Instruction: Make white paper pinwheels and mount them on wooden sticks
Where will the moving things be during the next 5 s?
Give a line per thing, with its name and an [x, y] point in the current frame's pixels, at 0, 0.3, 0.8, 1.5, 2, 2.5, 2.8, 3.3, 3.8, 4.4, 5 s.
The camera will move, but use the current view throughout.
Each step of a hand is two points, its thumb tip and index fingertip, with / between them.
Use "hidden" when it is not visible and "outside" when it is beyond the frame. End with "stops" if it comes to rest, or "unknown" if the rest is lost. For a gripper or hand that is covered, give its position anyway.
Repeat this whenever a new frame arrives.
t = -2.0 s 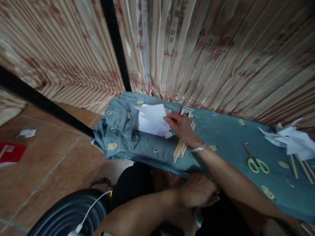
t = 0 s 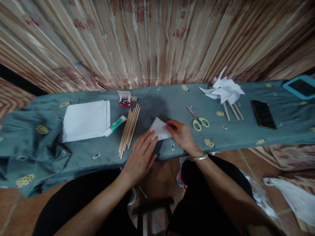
white square paper sheet: [160, 130] [157, 129] [157, 129] [157, 130] [161, 130] [160, 131] [160, 132] [163, 135] [167, 132] [166, 131] [165, 137]
left hand: [154, 153]/[159, 137] [160, 160]/[162, 142] [161, 160]/[161, 141] [161, 161]/[161, 142] [160, 160]/[160, 143] [155, 163]/[158, 146] [145, 167]/[146, 150] [146, 162]/[147, 146] [158, 139]/[156, 123] [155, 139]/[161, 138] [157, 148]/[164, 147]
right hand: [168, 126]/[164, 125] [168, 125]/[165, 121] [167, 125]/[164, 121] [164, 127]/[163, 120] [179, 133]/[181, 120] [185, 132]/[185, 121] [185, 132]/[183, 122] [176, 134]/[175, 126] [180, 138]/[178, 130] [180, 144]/[176, 141] [176, 154]/[167, 144]

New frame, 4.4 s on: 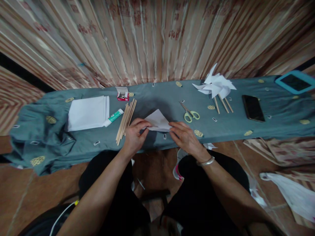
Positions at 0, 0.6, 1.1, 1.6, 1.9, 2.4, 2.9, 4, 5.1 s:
white square paper sheet: [157, 121] [156, 126] [157, 135] [154, 131] [154, 129] [154, 129] [154, 128] [153, 132] [154, 132]
left hand: [147, 128]/[152, 127] [149, 136]/[155, 135] [146, 146]/[149, 144] [144, 142]/[147, 129] [156, 149]/[157, 134] [156, 150]/[156, 133] [156, 150]/[155, 133] [136, 156]/[138, 139] [143, 146]/[141, 133]
right hand: [170, 133]/[167, 131] [166, 142]/[158, 133] [171, 143]/[167, 143] [163, 128]/[161, 126] [162, 128]/[160, 125] [162, 126]/[160, 124] [162, 126]/[160, 124] [177, 129]/[176, 120] [167, 133]/[165, 126]

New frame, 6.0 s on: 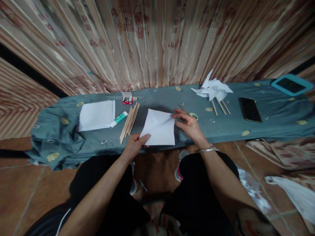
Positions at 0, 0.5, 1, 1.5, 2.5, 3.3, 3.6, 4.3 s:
white square paper sheet: [159, 128] [153, 108] [151, 104] [141, 95] [150, 101] [149, 102] [150, 102] [153, 105]
green-handled scissors: [191, 115] [186, 117] [178, 119] [169, 129] stops
left hand: [152, 134]/[150, 139] [141, 115]/[139, 118] [140, 105]/[138, 105] [132, 101]/[130, 104] [141, 106]/[139, 107] [141, 107]/[139, 107] [141, 107]/[139, 108] [143, 110]/[141, 111]
right hand: [177, 122]/[174, 117] [187, 120]/[188, 117] [181, 123]/[179, 121] [172, 135]/[164, 128] [167, 138]/[161, 131] stops

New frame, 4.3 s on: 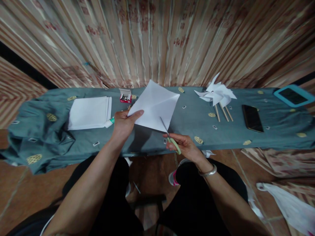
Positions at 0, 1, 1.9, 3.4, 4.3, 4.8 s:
white square paper sheet: [155, 107] [157, 109] [161, 112] [163, 134] [161, 114] [149, 104]
green-handled scissors: [169, 137] [170, 137] [172, 137] [190, 124] [180, 123] [174, 127]
left hand: [143, 112]/[141, 112] [146, 115]/[144, 115] [150, 118]/[147, 119] [153, 132]/[150, 133] [169, 127]/[167, 122] [155, 116]/[144, 104]
right hand: [167, 147]/[162, 137] [167, 146]/[164, 139] [167, 145]/[168, 145] [182, 133]/[183, 122] [172, 126]/[176, 118] [166, 133]/[166, 127]

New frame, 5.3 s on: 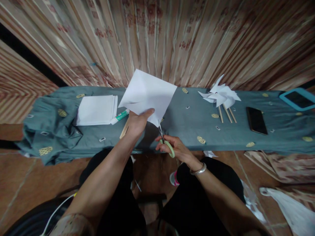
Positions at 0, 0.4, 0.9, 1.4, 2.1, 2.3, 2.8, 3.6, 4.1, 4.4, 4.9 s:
white square paper sheet: [148, 97] [152, 98] [152, 99] [151, 99] [150, 98] [150, 99] [153, 100] [156, 102] [158, 104] [160, 106] [161, 108]
left hand: [154, 109]/[145, 101] [157, 111]/[147, 100] [158, 111]/[147, 100] [157, 111]/[146, 100] [156, 110]/[146, 101] [155, 110]/[146, 101] [156, 114]/[151, 107] [159, 116]/[154, 110] [160, 119]/[156, 111] [162, 120]/[157, 117] [162, 122]/[158, 119]
right hand: [158, 147]/[155, 143] [159, 145]/[156, 142] [159, 145]/[156, 142] [156, 147]/[156, 142] [155, 146]/[156, 141] [155, 146]/[156, 141] [156, 145]/[156, 141] [157, 142]/[157, 140] [157, 142]/[158, 140] [157, 141]/[157, 139] [158, 140]/[158, 141]

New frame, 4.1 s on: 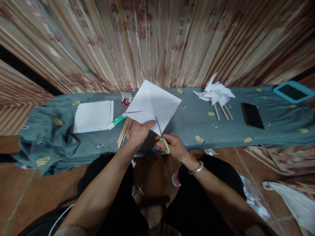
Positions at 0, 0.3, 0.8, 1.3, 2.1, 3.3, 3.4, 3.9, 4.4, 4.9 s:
white square paper sheet: [153, 107] [155, 108] [156, 110] [156, 110] [155, 111] [166, 126] [169, 119] [159, 108] [135, 98] [141, 100]
green-handled scissors: [162, 138] [163, 137] [164, 137] [164, 137] [164, 137] [187, 120] [192, 118] [181, 113] [162, 137] [161, 137]
left hand: [156, 121]/[152, 114] [158, 123]/[153, 119] [159, 124]/[154, 121] stops
right hand: [154, 144]/[156, 143] [155, 143]/[155, 142] [155, 142]/[156, 144] [155, 142]/[156, 143] [155, 142]/[158, 145] [177, 125]/[177, 121] [180, 120]/[181, 117] [172, 114]/[173, 116] [159, 142]/[155, 143] [157, 143]/[154, 142]

